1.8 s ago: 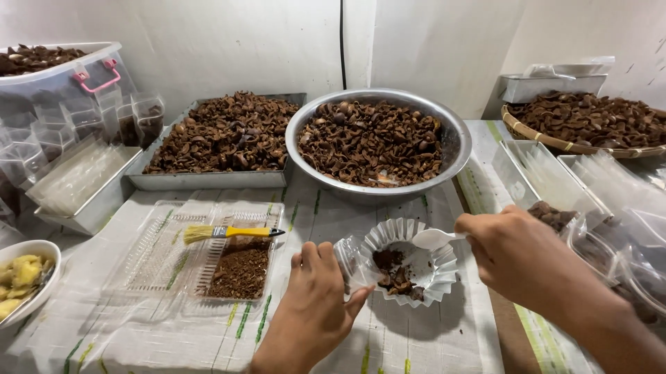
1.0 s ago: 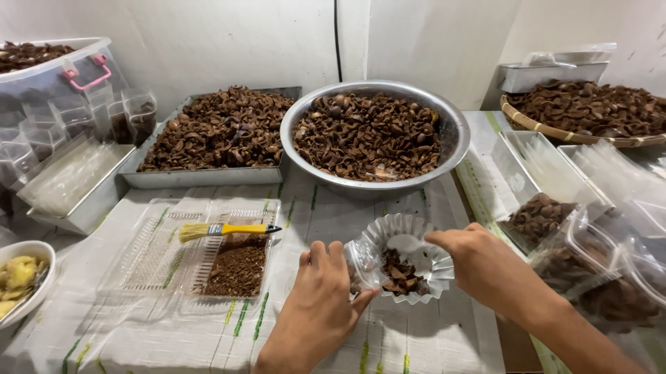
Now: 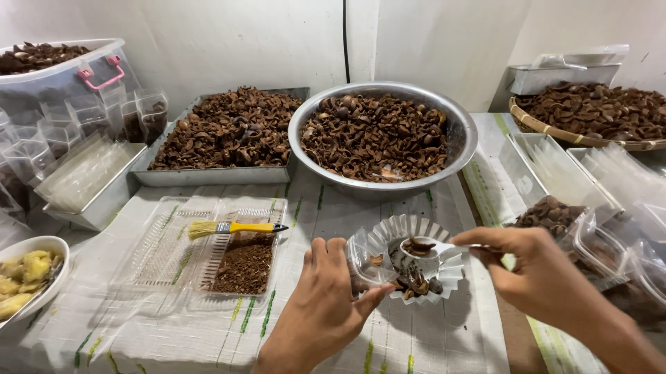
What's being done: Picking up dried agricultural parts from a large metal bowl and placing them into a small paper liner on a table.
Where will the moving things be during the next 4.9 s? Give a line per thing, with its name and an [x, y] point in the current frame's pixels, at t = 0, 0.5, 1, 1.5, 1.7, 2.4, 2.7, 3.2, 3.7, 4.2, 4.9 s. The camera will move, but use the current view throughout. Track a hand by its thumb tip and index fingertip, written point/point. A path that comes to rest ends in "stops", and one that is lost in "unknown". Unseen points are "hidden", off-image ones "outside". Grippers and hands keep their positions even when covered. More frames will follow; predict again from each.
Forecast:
white plastic spoon: [431, 248] [379, 236] [392, 243] [388, 267] [410, 235] [439, 277] [431, 284] [421, 277] [414, 267] [418, 245] [392, 237]
small clear plastic pouch: [367, 265] [366, 269] [363, 273] [365, 270] [363, 268] [381, 273] [380, 273] [368, 265] [362, 258] [368, 266] [358, 273]
small portion of dried brown husks: [413, 280] [413, 280] [413, 280] [413, 280] [413, 280] [413, 280] [412, 291] [400, 274] [398, 267] [403, 252] [399, 269]
left hand: [394, 291]/[356, 269] [398, 296]/[365, 266] [397, 301]/[354, 257] [398, 295]/[356, 258] [392, 296]/[352, 271] [396, 305]/[364, 281] [398, 305]/[364, 276] [388, 293]/[349, 264] [382, 284]/[345, 260] [396, 296]/[360, 267] [388, 298]/[355, 262]
right hand: [487, 268]/[451, 248] [470, 243]/[414, 223] [470, 240]/[427, 234] [458, 265]/[415, 264] [475, 239]/[444, 235] [483, 268]/[460, 285] [480, 302]/[474, 309] [447, 291]/[433, 289] [441, 283]/[423, 270] [455, 261]/[435, 240] [464, 247]/[425, 232]

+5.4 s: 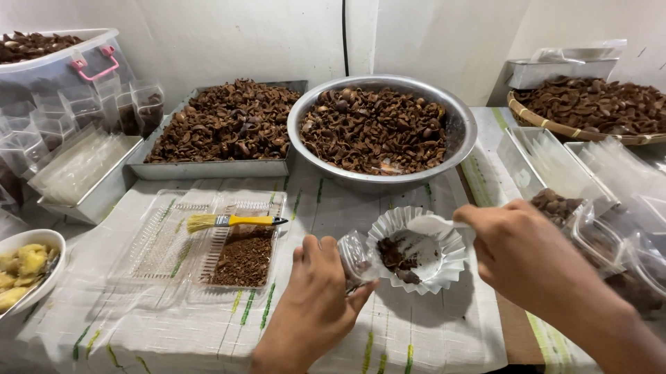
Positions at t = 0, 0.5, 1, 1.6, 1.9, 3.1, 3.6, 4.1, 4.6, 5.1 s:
white plastic spoon: [433, 224] [413, 262] [425, 259] [418, 273] [419, 274] [441, 228] [434, 272] [421, 266] [410, 264] [414, 276]
small clear plastic pouch: [357, 260] [366, 258] [374, 260] [373, 259] [369, 258] [368, 265] [380, 267] [373, 263] stops
small portion of dried brown husks: [399, 261] [409, 275] [415, 276] [410, 280] [407, 280] [413, 282] [413, 282] [405, 270] [397, 272] [398, 280]
left hand: [380, 289]/[341, 269] [383, 286]/[347, 254] [389, 292]/[359, 261] [390, 291]/[355, 254] [388, 289]/[352, 259] [392, 296]/[354, 265] [397, 295]/[364, 269] [391, 293]/[353, 265] stops
right hand: [482, 239]/[454, 232] [481, 264]/[430, 255] [492, 274]/[445, 253] [466, 290]/[429, 275] [460, 286]/[428, 275] [493, 226]/[481, 243] [473, 274]/[467, 283] [449, 267]/[441, 273] [463, 277]/[428, 260] [468, 296]/[431, 274]

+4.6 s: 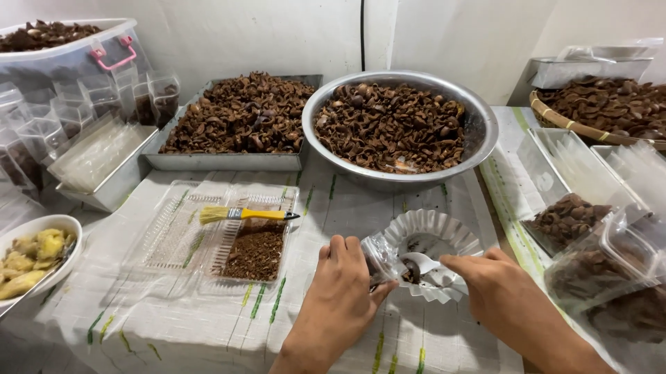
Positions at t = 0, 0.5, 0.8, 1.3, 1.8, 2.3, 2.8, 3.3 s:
white plastic spoon: [423, 264] [427, 277] [427, 278] [426, 283] [427, 282] [440, 254] [390, 223] [437, 224]
small clear plastic pouch: [380, 260] [382, 261] [381, 259] [381, 259] [381, 253] [378, 259] [369, 256] [352, 251]
small portion of dried brown husks: [410, 272] [411, 280] [413, 283] [413, 286] [415, 285] [431, 257] [373, 249] [358, 244]
left hand: [400, 288]/[361, 263] [400, 291]/[363, 260] [400, 293]/[362, 261] [401, 293]/[366, 256] [405, 283]/[367, 253] [403, 286]/[364, 258] [400, 284]/[359, 256] [378, 278]/[339, 251]
right hand: [478, 279]/[442, 261] [483, 300]/[444, 275] [484, 302]/[444, 275] [474, 297]/[439, 282] [469, 295]/[440, 283] [487, 277]/[460, 259] [471, 244]/[429, 219] [480, 249]/[466, 228]

